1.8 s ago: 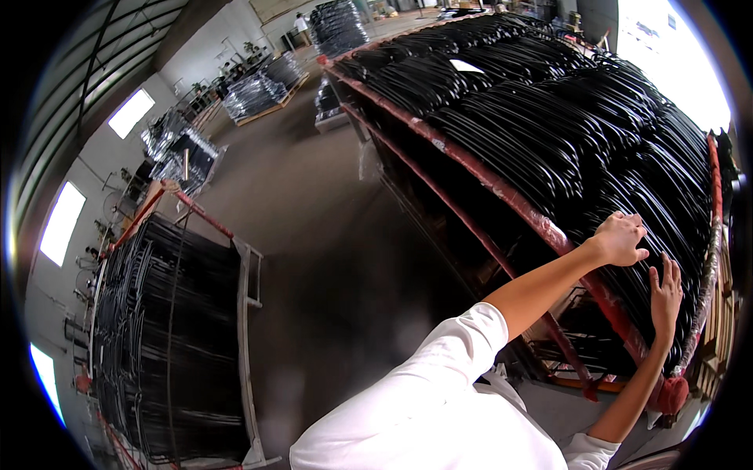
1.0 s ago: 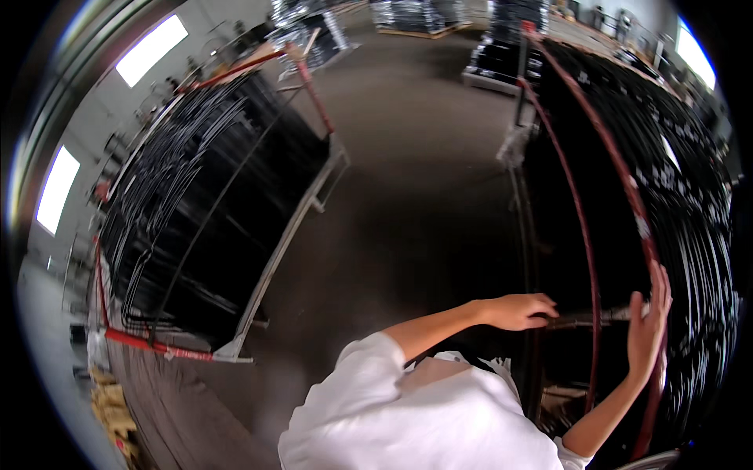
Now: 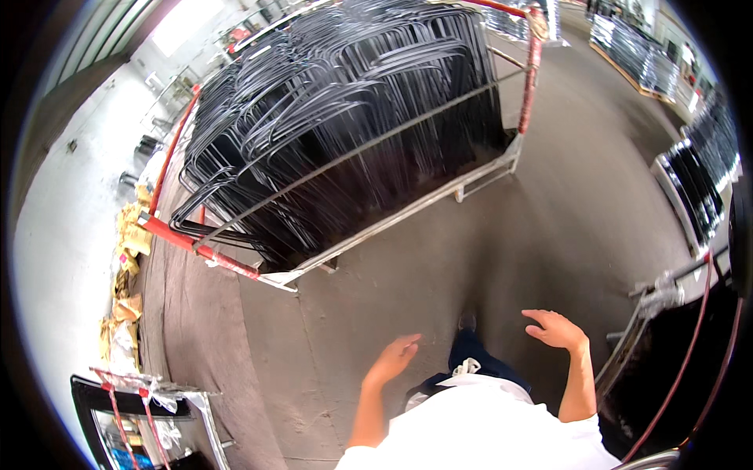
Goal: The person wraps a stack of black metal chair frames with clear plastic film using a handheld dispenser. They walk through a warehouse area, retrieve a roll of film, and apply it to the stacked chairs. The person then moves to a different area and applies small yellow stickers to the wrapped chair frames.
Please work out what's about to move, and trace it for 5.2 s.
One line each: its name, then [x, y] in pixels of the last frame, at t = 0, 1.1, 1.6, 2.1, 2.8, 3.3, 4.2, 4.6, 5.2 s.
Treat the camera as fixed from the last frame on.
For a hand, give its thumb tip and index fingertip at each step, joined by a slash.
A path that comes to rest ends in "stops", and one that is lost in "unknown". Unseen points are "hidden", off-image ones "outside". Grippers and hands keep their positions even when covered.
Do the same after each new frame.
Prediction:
left hand: [417, 347]/[419, 335] [342, 115]/[333, 98] [343, 102]/[335, 98] [415, 69]/[406, 60] [568, 97]/[573, 95] [618, 83]/[623, 86] [542, 83]/[543, 83] [553, 29]/[553, 30] outside
right hand: [530, 329]/[526, 312] [349, 138]/[339, 110] [372, 72]/[377, 53] [438, 68]/[436, 55] [586, 95]/[582, 92] [626, 122]/[625, 123] [595, 41]/[593, 41] [592, 27]/[590, 27] outside

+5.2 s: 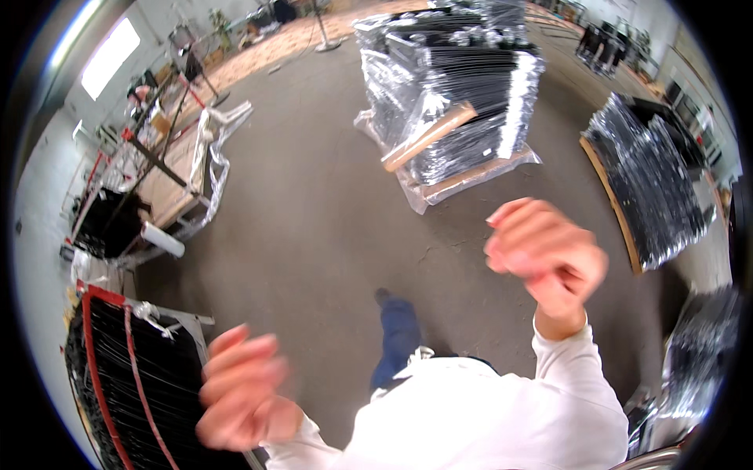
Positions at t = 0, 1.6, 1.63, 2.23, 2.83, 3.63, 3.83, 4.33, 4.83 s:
left hand: [296, 405]/[249, 366] [263, 95]/[261, 95] [264, 87]/[262, 86] [310, 49]/[310, 50] [331, 25]/[330, 26] [354, 35]/[353, 36] [361, 31]/[361, 32] [399, 4]/[400, 5] [389, 7]/[389, 8]
right hand: [527, 281]/[523, 267] [337, 26]/[337, 25] [336, 24]/[336, 23] [341, 13]/[341, 13] [354, 5]/[355, 6] outside outside outside outside

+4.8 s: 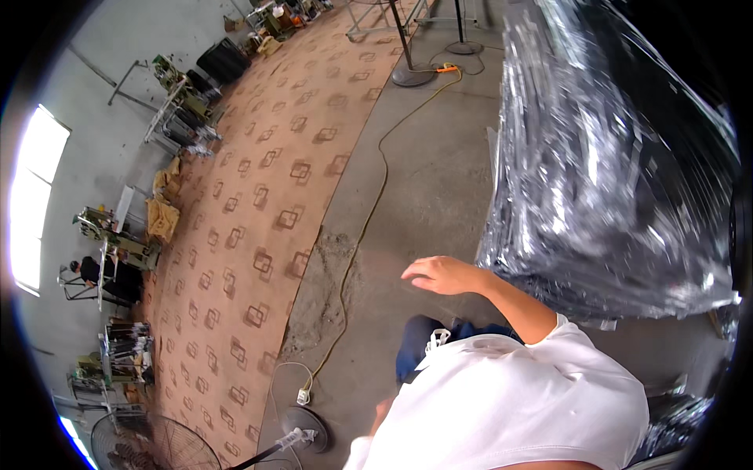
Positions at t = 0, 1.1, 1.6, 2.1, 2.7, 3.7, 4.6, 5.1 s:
left hand: [392, 403]/[394, 402] [314, 176]/[314, 180] [300, 138]/[301, 141] [303, 57]/[305, 58] [292, 72]/[294, 75] [290, 41]/[290, 43] [308, 6]/[309, 6] [301, 19]/[301, 20]
right hand: [415, 282]/[408, 278] [367, 63]/[364, 65] [313, 52]/[311, 54] [350, 31]/[348, 33] [306, 13]/[306, 15] outside outside/[324, 1] outside

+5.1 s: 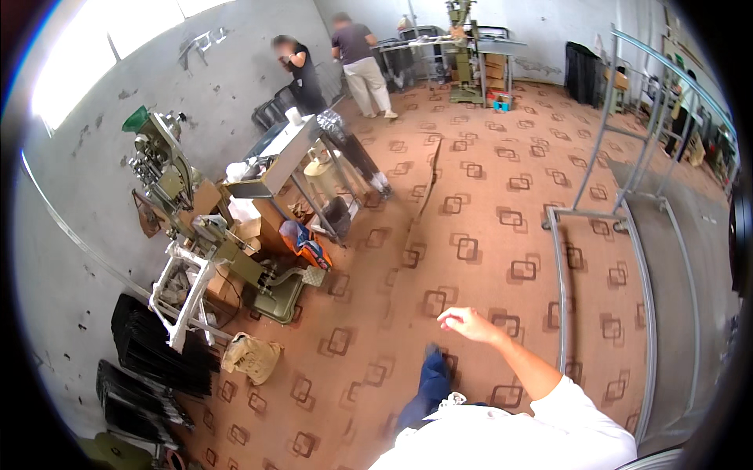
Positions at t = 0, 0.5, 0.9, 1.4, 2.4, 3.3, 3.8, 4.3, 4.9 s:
left hand: [373, 437]/[376, 440] [399, 256]/[399, 260] [429, 209]/[430, 210] [376, 183]/[376, 188] [351, 141]/[341, 131] [316, 133]/[315, 133] [262, 153]/[261, 153] [252, 193]/[253, 193] [239, 161]/[235, 162]
right hand: [446, 322]/[441, 319] [495, 242]/[493, 244] [500, 193]/[499, 195] [420, 129]/[419, 131] [371, 123]/[370, 127] [329, 129]/[327, 133] [306, 135]/[304, 138] [305, 132]/[304, 135] [310, 130]/[308, 133]

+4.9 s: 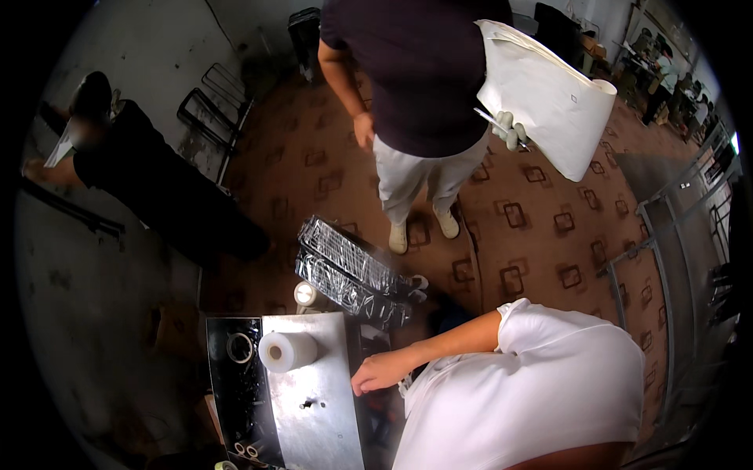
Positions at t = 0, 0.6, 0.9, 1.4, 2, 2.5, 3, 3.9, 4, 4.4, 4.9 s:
small roll of yellow stickers: [225, 465] [393, 307] [414, 232] [415, 221] [416, 264] [393, 251] [404, 260] [406, 274] [406, 273] [412, 271] [412, 271]
left hand: [232, 469]/[220, 465] [398, 315]/[380, 305] [423, 257]/[393, 239] [432, 237]/[411, 214] [390, 255]/[385, 252] [405, 263]/[382, 249] [400, 266]/[391, 260] [356, 276]/[355, 279] [342, 272]/[341, 275] [316, 288]/[311, 282] [337, 281]/[329, 283]
right hand: [366, 388]/[361, 393] [392, 313]/[371, 305] [419, 214]/[397, 222] [420, 198]/[398, 210] [410, 246]/[393, 261] [401, 249]/[382, 250] [399, 256]/[401, 268] [402, 271]/[404, 278] [403, 270]/[405, 278] [409, 267]/[411, 275] [410, 267]/[411, 275]

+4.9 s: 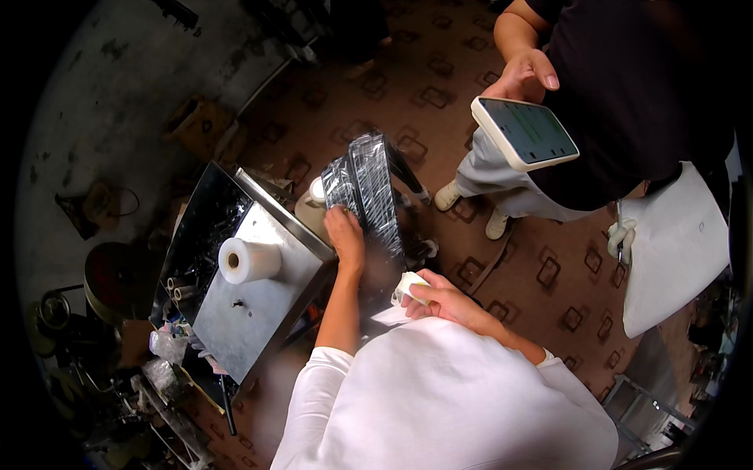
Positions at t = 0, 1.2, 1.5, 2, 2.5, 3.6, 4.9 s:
small roll of yellow stickers: [412, 288] [405, 232] [411, 236] [411, 262] [415, 269] [413, 256] [423, 267]
round yellow sticker: hidden [394, 232] [398, 238] [388, 210] [382, 191] stops
left hand: [353, 213]/[344, 208] [409, 243]/[395, 216] [403, 242]/[397, 230] [378, 227]/[378, 234] [392, 205]/[387, 196] [410, 263]/[407, 244] [412, 264]/[409, 258]
right hand: [412, 286]/[409, 287] [419, 234]/[402, 227] [415, 234]/[407, 230] [406, 256]/[406, 255] [413, 264]/[411, 261] [420, 251]/[407, 254] [421, 261]/[416, 266]

